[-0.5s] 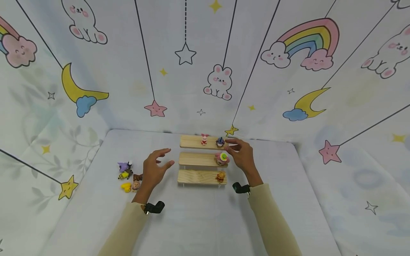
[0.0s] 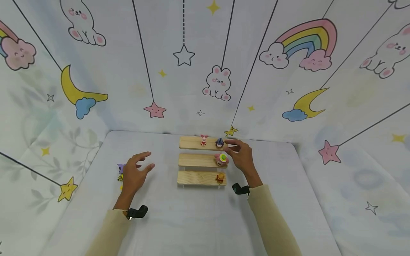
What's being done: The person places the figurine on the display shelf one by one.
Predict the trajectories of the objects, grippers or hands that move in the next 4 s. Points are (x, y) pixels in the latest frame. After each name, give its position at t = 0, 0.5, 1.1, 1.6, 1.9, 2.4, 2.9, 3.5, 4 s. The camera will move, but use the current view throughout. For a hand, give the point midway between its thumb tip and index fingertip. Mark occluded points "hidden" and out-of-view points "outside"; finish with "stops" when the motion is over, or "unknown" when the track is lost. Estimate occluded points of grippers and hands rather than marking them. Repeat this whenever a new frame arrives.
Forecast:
purple figurine: (120, 169) (120, 169) (123, 167) (126, 168) (124, 167) (125, 168) (131, 167) (130, 164) (130, 161)
left hand: (152, 159) (132, 162) (126, 164) (134, 166) (127, 164) (126, 167) (131, 168) (133, 166) (133, 162)

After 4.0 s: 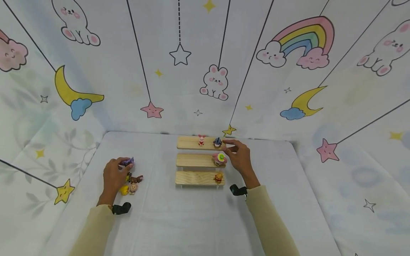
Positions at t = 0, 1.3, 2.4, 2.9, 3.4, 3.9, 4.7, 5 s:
purple figurine: (127, 162) (152, 143) (179, 138) (184, 139) stops
left hand: (130, 163) (156, 144) (183, 139) (188, 140) (188, 141) (183, 141) (158, 148) (147, 151)

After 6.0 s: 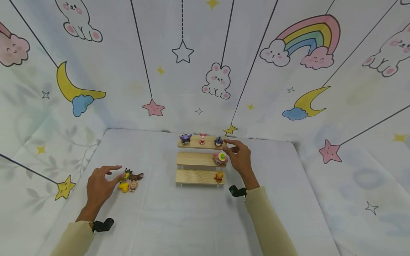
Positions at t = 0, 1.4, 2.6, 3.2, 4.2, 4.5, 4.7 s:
yellow-green and dark figurine: (127, 175) (127, 172) (130, 170) (132, 168) (132, 165) (137, 160) (143, 158)
left hand: (122, 172) (126, 172) (129, 166) (131, 165) (132, 161) (137, 157) (143, 154)

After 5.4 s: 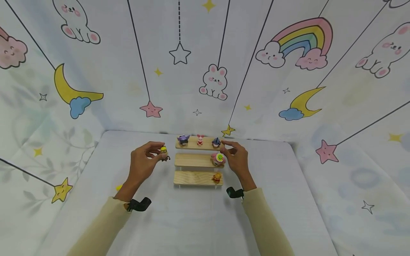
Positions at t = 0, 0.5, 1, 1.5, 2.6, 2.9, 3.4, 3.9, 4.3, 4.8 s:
yellow-green and dark figurine: (164, 153) (181, 155) (192, 156) (198, 157) stops
left hand: (166, 149) (182, 152) (194, 154) (201, 155) (203, 156) (203, 157) (202, 156) (194, 157) (181, 159) (158, 164)

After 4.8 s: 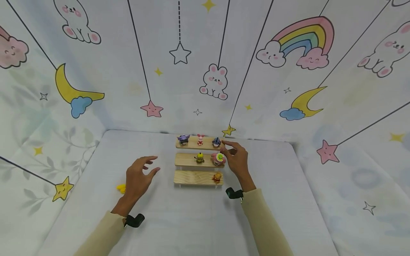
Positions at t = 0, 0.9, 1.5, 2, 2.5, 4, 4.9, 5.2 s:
brown figurine with pointed ears: (135, 178) (135, 177) (135, 172) (144, 166) (152, 162) (182, 157) stops
left hand: (158, 163) (140, 176) (140, 171) (147, 163) (155, 158) (185, 153) (185, 154) (181, 154)

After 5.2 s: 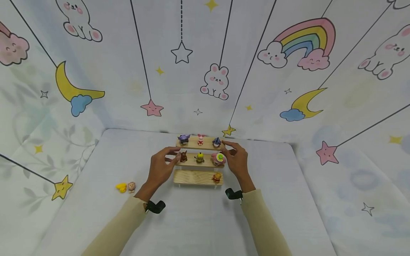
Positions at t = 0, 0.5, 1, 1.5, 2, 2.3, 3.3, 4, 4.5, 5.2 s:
peach round-headed figurine: (131, 186) (131, 186) (131, 186) (131, 186) (131, 186) (131, 187) (151, 173) (171, 172) (186, 174) (197, 174)
left hand: (181, 153) (164, 157) (144, 166) (133, 178) (134, 183) (134, 185) (155, 173) (176, 172) (190, 174) (202, 174)

